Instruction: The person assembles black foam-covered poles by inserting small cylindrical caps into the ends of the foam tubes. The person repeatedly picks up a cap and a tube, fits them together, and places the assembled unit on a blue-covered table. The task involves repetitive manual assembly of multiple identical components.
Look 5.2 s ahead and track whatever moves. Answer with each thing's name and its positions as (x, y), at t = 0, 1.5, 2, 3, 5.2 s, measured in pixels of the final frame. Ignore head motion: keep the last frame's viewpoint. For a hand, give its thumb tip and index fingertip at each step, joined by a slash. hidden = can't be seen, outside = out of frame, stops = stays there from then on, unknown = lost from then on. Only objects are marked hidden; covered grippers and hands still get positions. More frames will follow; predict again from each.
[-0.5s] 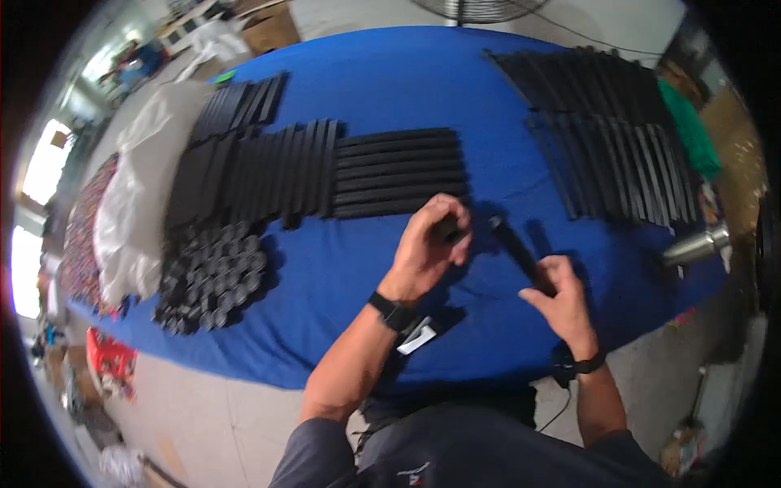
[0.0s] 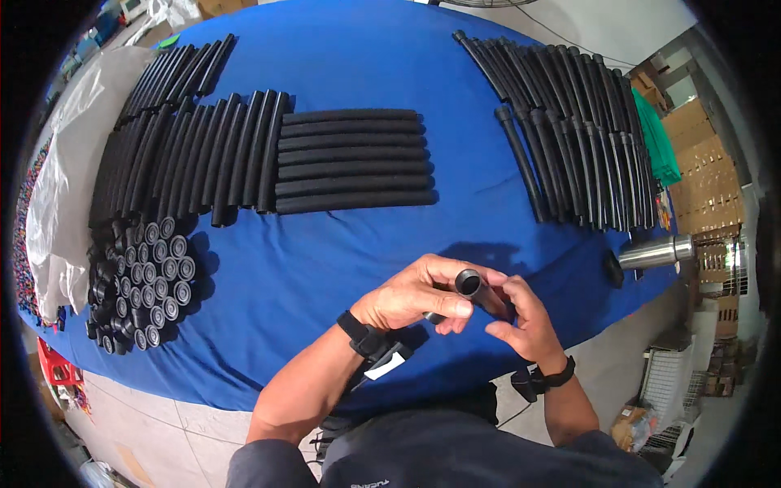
black tube: (487, 298) (497, 294) (494, 283) (448, 288) (414, 298)
small black cylindrical cap: (436, 316) (443, 315) (438, 306) (410, 235) (362, 254)
left hand: (468, 314)/(497, 279) (477, 309)/(501, 268) (471, 300)/(491, 262) (371, 203)/(425, 216) (327, 201)/(365, 235)
right hand: (486, 323)/(493, 290) (485, 310)/(496, 287) (491, 305)/(501, 275) (468, 339)/(461, 311) (440, 345)/(444, 297)

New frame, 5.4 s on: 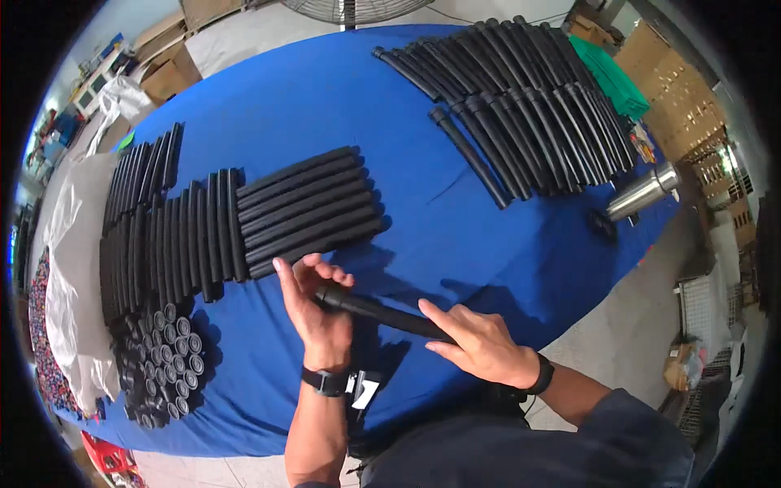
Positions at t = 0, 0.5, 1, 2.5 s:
black tube: (393, 317) (394, 336) (406, 348) (410, 307)
small black cylindrical cap: (330, 296) (329, 308) (320, 298) (344, 272)
left hand: (275, 258)/(318, 264) (283, 261)/(318, 278) (285, 260)/(316, 267) (361, 255)/(363, 260)
right hand: (436, 347)/(425, 304) (424, 369)/(407, 325) (432, 362)/(401, 354) (448, 338)/(436, 325)

